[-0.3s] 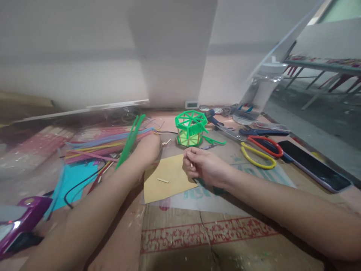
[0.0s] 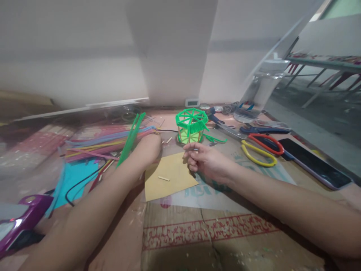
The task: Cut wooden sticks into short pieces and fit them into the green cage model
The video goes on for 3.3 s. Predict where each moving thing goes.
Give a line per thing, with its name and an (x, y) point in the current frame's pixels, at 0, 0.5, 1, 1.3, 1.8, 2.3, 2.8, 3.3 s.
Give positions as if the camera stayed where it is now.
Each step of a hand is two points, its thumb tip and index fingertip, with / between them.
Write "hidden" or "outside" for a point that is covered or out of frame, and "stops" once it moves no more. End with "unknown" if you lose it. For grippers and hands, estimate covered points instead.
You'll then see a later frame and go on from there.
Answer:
short wooden stick piece: hidden hidden (227, 123) (239, 136) (243, 143) (238, 144) hidden hidden
short wooden stick piece: hidden (195, 141) (200, 145) (204, 146) (207, 151) (207, 150) (207, 150) (193, 151)
short wooden stick piece: hidden (191, 140) (195, 140) (197, 143) (202, 150) (202, 151) (200, 146) hidden
left hand: (162, 144)/(161, 147) (195, 144)/(193, 147) (203, 148)/(198, 152) (204, 152)/(200, 152) (212, 159)/(203, 157) (207, 160)/(203, 156) (210, 157)/(200, 158) (200, 158)/(189, 158)
right hand: (187, 155)/(187, 149) (204, 136)/(195, 126) (217, 124)/(207, 117) (209, 144)/(204, 135) (207, 152)/(212, 151) (206, 152)/(208, 150) (210, 140)/(208, 152) (201, 158)/(196, 161)

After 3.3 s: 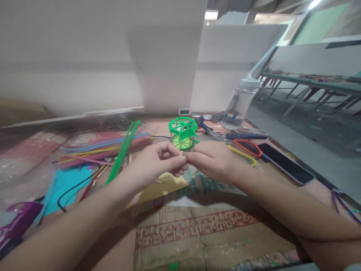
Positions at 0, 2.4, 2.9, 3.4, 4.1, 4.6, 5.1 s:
short wooden stick piece: hidden hidden hidden (182, 159) (187, 149) (183, 154) hidden
left hand: (187, 158)/(178, 159) (166, 180)/(166, 177) (165, 180)/(166, 177) (167, 173)/(169, 168) (186, 158)/(181, 167) (180, 155)/(180, 163) (180, 153)/(177, 161)
right hand: (189, 159)/(184, 162) (176, 180)/(178, 181) (176, 175)/(179, 177) (178, 154)/(182, 162) (183, 146)/(180, 151) (180, 152)/(177, 148) (182, 150)/(178, 149)

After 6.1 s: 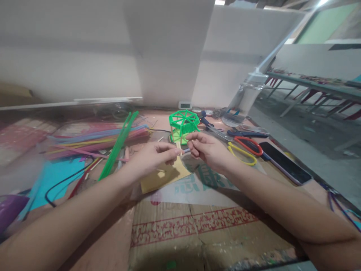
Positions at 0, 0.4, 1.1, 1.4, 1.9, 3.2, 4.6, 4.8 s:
short wooden stick piece: hidden (193, 148) (184, 152) (183, 152) (185, 152) (186, 155) (184, 157) (184, 157)
short wooden stick piece: (179, 148) (179, 148) (180, 152) (178, 151) (181, 152) (181, 155) stops
left hand: (182, 150)/(173, 163) (183, 153)/(181, 160) (186, 158)/(180, 168) (184, 156)/(180, 165) (184, 157)/(182, 166) (187, 164)/(180, 173) (184, 164)/(179, 173) (184, 165)/(179, 174)
right hand: (188, 141)/(187, 139) (189, 140)/(189, 140) (183, 152)/(176, 141) (183, 168)/(175, 142) (185, 159)/(179, 144) (180, 159)/(187, 157) (180, 161)/(183, 161) (180, 161)/(183, 161)

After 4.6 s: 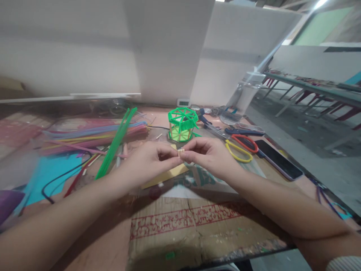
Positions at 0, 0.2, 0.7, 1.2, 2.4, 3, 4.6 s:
short wooden stick piece: (180, 153) (181, 153) (181, 152) hidden hidden hidden (191, 150)
short wooden stick piece: (179, 153) (179, 153) (178, 153) hidden (161, 142) hidden (162, 145)
left hand: (183, 159)/(178, 168) (183, 160)/(178, 169) (184, 161)/(178, 170) (175, 152)/(169, 159) (168, 135)/(167, 138) (176, 143)/(176, 139) unknown
right hand: (179, 156)/(182, 156) (179, 156)/(182, 156) (177, 154)/(182, 156) (178, 146)/(183, 147) (190, 155)/(190, 157) (177, 151)/(180, 152) (176, 165)/(177, 171)

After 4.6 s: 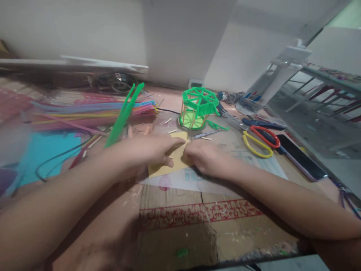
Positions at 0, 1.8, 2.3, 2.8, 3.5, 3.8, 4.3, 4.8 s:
short wooden stick piece: hidden hidden hidden (214, 140) (205, 134) (202, 135) (226, 124) (226, 127)
short wooden stick piece: (168, 120) (168, 120) (168, 120) (168, 120) (168, 120) (177, 122) (210, 128) hidden
right hand: (189, 156)/(189, 162) (189, 159)/(189, 164) (194, 147)/(196, 153) (216, 136)/(212, 146) (202, 133)/(199, 135) (199, 133)/(196, 138) (223, 128)/(217, 129) (221, 130)/(218, 134)

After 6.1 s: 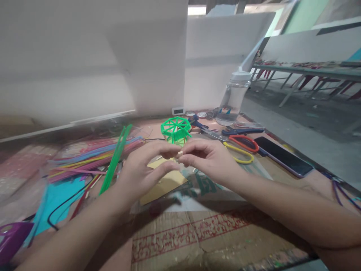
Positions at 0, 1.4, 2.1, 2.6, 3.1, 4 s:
short wooden stick piece: (180, 154) hidden hidden (180, 166) (180, 163) hidden
left hand: (181, 164)/(182, 149) (162, 147)/(161, 144) (173, 164)/(175, 151) (177, 170)/(177, 156) (177, 171)/(178, 169) (160, 149)/(160, 143)
right hand: (178, 158)/(180, 161) (180, 150)/(182, 156) (177, 152)/(179, 158) (176, 173)/(176, 172) (179, 155)/(177, 165) (179, 157)/(174, 153)

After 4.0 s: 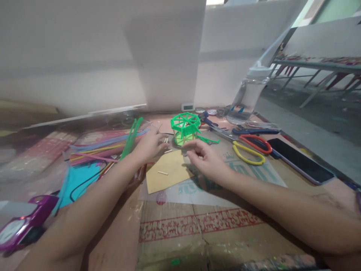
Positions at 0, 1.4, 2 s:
short wooden stick piece: (162, 173) (155, 190) (131, 221)
left hand: (169, 144)/(169, 138) (187, 154)/(181, 164) (185, 156)/(184, 161)
right hand: (188, 152)/(183, 148) (183, 158)/(177, 145) (182, 159)/(178, 150)

